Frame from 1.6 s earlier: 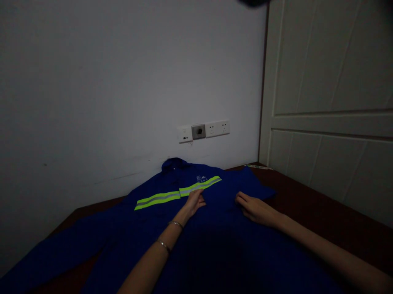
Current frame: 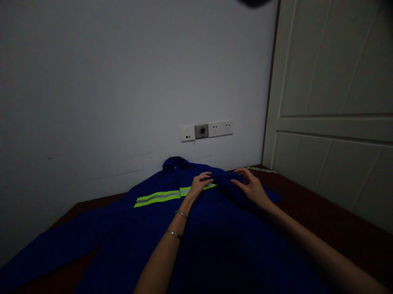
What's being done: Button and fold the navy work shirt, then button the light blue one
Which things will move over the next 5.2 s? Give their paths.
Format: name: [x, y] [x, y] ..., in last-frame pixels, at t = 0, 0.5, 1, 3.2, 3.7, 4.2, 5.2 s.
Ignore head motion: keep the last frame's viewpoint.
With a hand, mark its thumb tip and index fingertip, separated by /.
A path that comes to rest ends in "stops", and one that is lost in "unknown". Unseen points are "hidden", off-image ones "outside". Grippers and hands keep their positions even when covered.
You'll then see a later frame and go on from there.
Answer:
navy work shirt with reflective stripe: [193, 233] [192, 229] [192, 229] [187, 230] [187, 230] [187, 230] [185, 223]
left hand: [213, 180]/[212, 179] [215, 177]/[214, 178] [216, 177]/[210, 182] [107, 220]/[101, 215] unknown
right hand: [233, 180]/[233, 174] [238, 176]/[238, 176] [239, 173]/[239, 171] unknown

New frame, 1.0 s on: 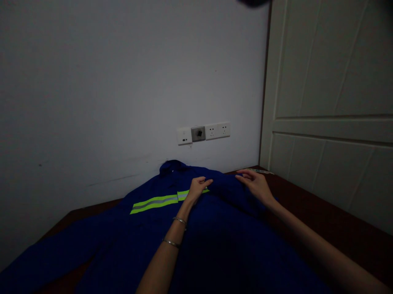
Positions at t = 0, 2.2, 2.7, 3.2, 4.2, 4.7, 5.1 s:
navy work shirt with reflective stripe: [190, 235] [186, 236] [186, 236] [186, 236] [183, 228] stops
left hand: [213, 180]/[207, 185] [102, 228]/[96, 223] unknown

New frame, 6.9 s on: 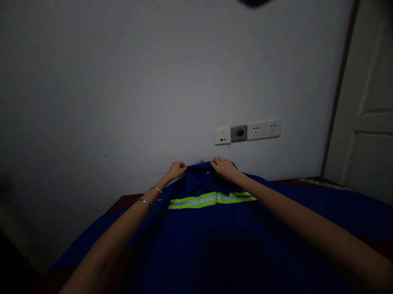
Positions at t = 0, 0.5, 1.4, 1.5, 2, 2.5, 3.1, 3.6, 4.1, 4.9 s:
left hand: [185, 169]/[187, 172] [183, 174]/[185, 175] [192, 171]/[192, 172] [191, 170]/[191, 171] [189, 170]/[190, 172] [189, 169]/[190, 172] [185, 171]/[186, 173] [191, 169]/[190, 174] [191, 163]/[190, 165] [194, 168]/[193, 167]
right hand: [216, 167]/[213, 165] [220, 165]/[215, 165] [222, 166]/[219, 161] [224, 170]/[223, 164] [231, 172]/[227, 168] [230, 165]/[229, 164] [235, 169]/[232, 170] [203, 184]/[202, 183] [198, 188]/[201, 183] [228, 162]/[229, 159]

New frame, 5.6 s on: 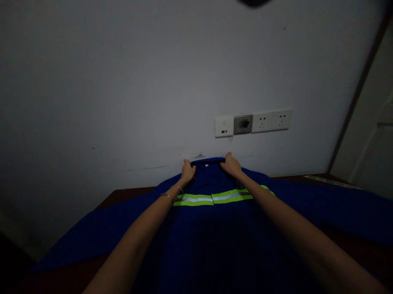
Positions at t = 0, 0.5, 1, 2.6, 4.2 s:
navy work shirt with reflective stripe: [216, 232] [216, 233] [217, 242] [223, 255] hidden
left hand: [194, 167]/[191, 163] [191, 165]/[189, 160] [182, 170]/[180, 163] [162, 205]/[166, 203] unknown
right hand: [222, 162]/[227, 157] [225, 159]/[225, 157] [229, 165]/[234, 160] [220, 208]/[215, 196] [175, 235]/[172, 226]

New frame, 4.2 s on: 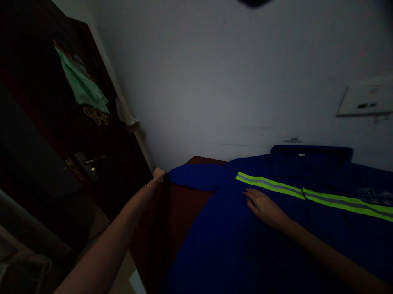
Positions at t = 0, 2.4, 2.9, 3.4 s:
navy work shirt with reflective stripe: hidden hidden [304, 246] [313, 251]
right hand: [247, 201]/[243, 194] [346, 231]/[353, 207] [388, 257]/[374, 233] [319, 265]/[299, 251]

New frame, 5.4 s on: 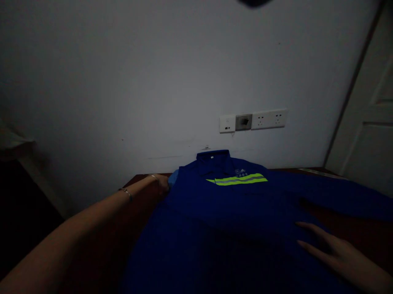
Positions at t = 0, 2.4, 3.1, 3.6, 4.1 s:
navy work shirt with reflective stripe: [224, 222] [228, 211] [230, 206] [229, 209] [222, 211]
right hand: [302, 240]/[295, 225] outside [309, 180]/[305, 180] [307, 203]/[301, 205] [316, 183]/[318, 177]

